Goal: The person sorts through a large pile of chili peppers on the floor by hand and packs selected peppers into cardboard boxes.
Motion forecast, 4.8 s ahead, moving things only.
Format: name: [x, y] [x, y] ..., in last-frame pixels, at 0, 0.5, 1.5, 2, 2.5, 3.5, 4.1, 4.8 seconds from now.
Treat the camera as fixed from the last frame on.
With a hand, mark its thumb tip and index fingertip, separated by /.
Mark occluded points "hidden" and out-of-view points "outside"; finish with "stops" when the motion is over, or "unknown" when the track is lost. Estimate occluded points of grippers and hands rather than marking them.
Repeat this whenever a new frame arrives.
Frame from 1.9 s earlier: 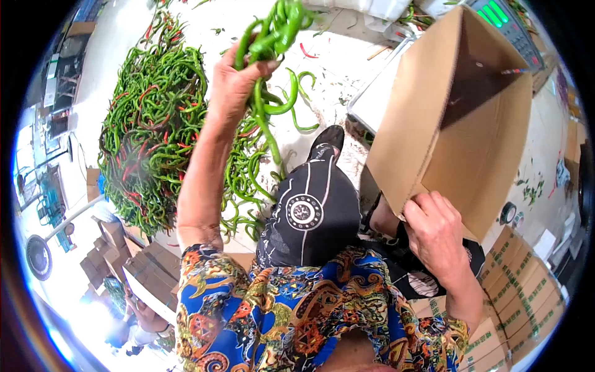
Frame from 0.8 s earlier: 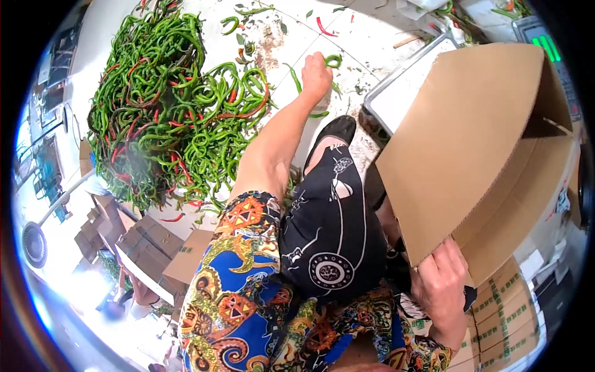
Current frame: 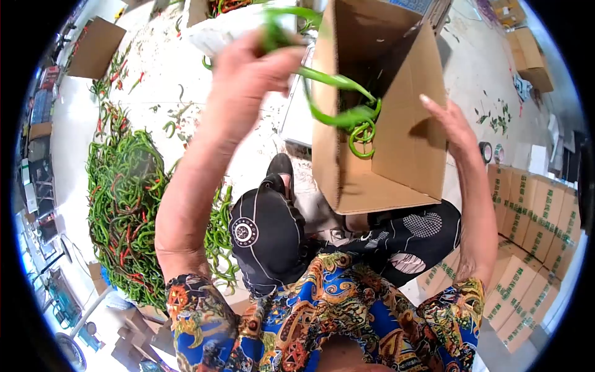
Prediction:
open cardboard box: [379, 112] [354, 127] [335, 116] [333, 115] [338, 116] [294, 124] [299, 113] [307, 86]
bunch of green chili peppers: hidden hidden hidden hidden hidden hidden [244, 229] [234, 246]
left hand: [305, 52]/[299, 44] [291, 67]/[280, 44] [263, 97]/[271, 92] [252, 106]/[268, 102] [264, 103]/[277, 101] [261, 252]/[263, 249] [255, 231]/[250, 224] [235, 251]/[228, 249]
right hand: [426, 96]/[421, 94] [421, 95]/[407, 103] [375, 78]/[383, 65] [412, 54]/[445, 56] [421, 43]/[438, 46] [268, 164]/[282, 136] [286, 149]/[289, 127] [329, 133]/[324, 106]

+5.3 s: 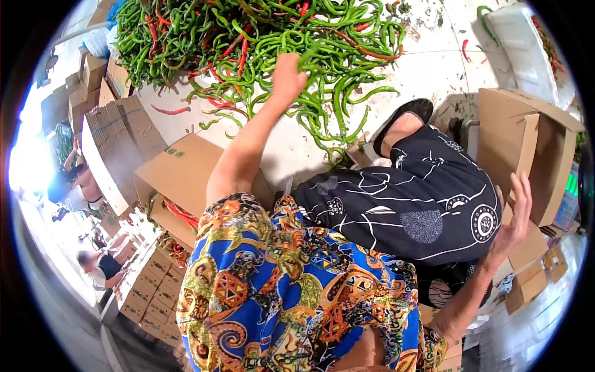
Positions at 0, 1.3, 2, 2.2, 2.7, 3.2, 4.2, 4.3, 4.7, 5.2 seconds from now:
bunch of green chili peppers: [307, 63] [353, 51] [486, 58] [495, 63] [528, 80] [562, 153] hidden hidden hidden hidden
bunch of green chili peppers: hidden hidden hidden hidden hidden hidden hidden hidden [311, 119] [313, 152]
left hand: [301, 72]/[297, 58] [342, 27]/[350, 21] [507, 49]/[504, 49] [506, 66]/[509, 53] [543, 79]/[525, 63] [559, 131]/[552, 103] [291, 97]/[291, 87] [286, 92]/[284, 84] [313, 120]/[303, 115] [317, 148]/[325, 142]
right hand: [504, 191]/[517, 173] [459, 144]/[452, 139] [513, 85]/[491, 72] [512, 89]/[492, 67] [539, 103]/[526, 71] [566, 162]/[561, 133] [527, 207]/[529, 193] [506, 197]/[507, 185] [468, 199]/[468, 187] [455, 198]/[455, 187]

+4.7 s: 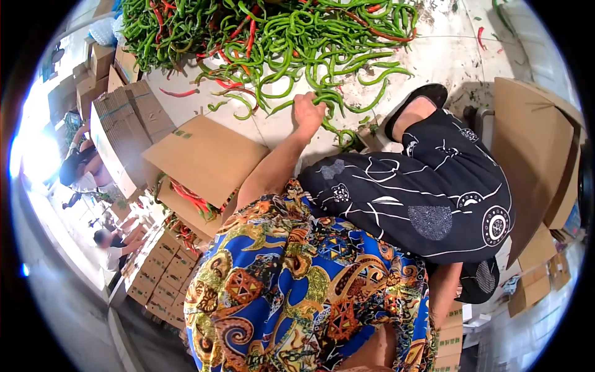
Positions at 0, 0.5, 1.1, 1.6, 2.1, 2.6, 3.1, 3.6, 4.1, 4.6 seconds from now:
bunch of green chili peppers: [321, 100] [322, 134] [325, 99] [301, 67] [383, 36] [542, 125] [571, 207] hidden hidden hidden
long dark red chili pepper: [386, 36] [386, 36] [386, 36] [386, 36] [386, 36] [386, 36] [386, 36] [386, 36] [418, 50] [475, 43]
left hand: [323, 102]/[313, 96] [326, 129]/[335, 124] [322, 101]/[321, 91] [294, 55]/[297, 48] [365, 29]/[381, 13] [538, 114]/[545, 95] [567, 205]/[573, 191] [353, 12]/[352, 1] [388, 39]/[383, 46] [406, 54]/[409, 46]
right hand: [480, 190]/[480, 178] [466, 189]/[467, 177] [457, 174]/[458, 163] [451, 164]/[452, 153] [458, 122]/[456, 105] [543, 137]/[539, 117] [558, 210]/[562, 194] [545, 241]/[547, 229] [442, 100]/[430, 97] [457, 89]/[452, 93]

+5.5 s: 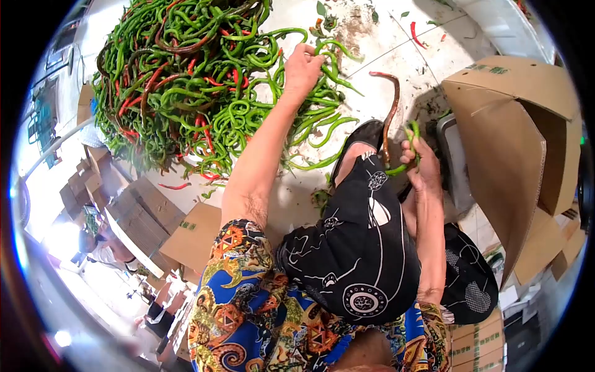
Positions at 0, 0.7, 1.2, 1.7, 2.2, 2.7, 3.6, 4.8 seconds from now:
bunch of green chili peppers: [411, 149] [392, 133] [402, 155] [393, 125] [406, 135] [390, 128] [400, 131] [413, 141]
left hand: [322, 57]/[313, 54] [367, 150]/[369, 143] [302, 83]/[302, 72] [331, 104]/[335, 96] [267, 67]/[263, 56] [261, 73]/[276, 65] [324, 57]/[316, 52] [312, 104]/[317, 100]
right hand: [413, 139]/[405, 129] [398, 129]/[397, 120] [410, 149]/[407, 143] [391, 123]/[391, 116] [406, 130]/[402, 127] [392, 127]/[386, 118] [408, 130]/[401, 118] [409, 139]/[409, 132]

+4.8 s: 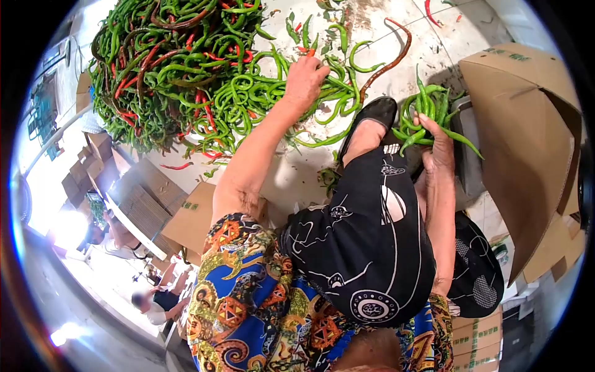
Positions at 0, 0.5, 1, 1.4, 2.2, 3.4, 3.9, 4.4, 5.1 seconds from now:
bunch of green chili peppers: [428, 121] [443, 129] [438, 137] [430, 137] [435, 128] [516, 187] hidden [555, 279] hidden
single green chili pepper: hidden [392, 37] [445, 69] stops
left hand: [320, 78]/[325, 73] [354, 74]/[359, 58] [292, 73]/[290, 65] [307, 80]/[301, 74] [199, 55]/[220, 53] [340, 110]/[371, 86] [405, 130]/[418, 100] unknown
right hand: [424, 119]/[424, 112] [438, 127]/[439, 121] [433, 136]/[433, 132] [422, 137]/[423, 132] [426, 134]/[431, 122] [526, 236]/[518, 164] unknown

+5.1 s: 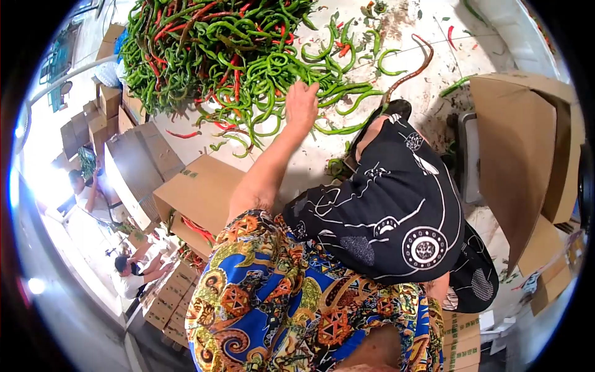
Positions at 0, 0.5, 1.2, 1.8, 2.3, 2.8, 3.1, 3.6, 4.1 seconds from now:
bunch of green chili peppers: hidden [383, 87] [352, 73] [386, 77] [427, 89] [446, 106] [445, 113] [447, 115] [447, 118]
left hand: [315, 99]/[317, 87] [327, 89]/[326, 70] [322, 59]/[330, 57] [373, 53]/[385, 60] [364, 96]/[368, 91] [351, 107]/[354, 100] [372, 89]/[383, 75] [362, 69]/[371, 61] [365, 67]/[375, 58]
right hand: [399, 134]/[396, 127] [379, 98]/[374, 98] [390, 97]/[383, 90] [377, 84]/[371, 68] [437, 85]/[419, 72] [455, 99]/[444, 89] [445, 108]/[436, 100] [446, 112]/[443, 106] [448, 113]/[445, 107]

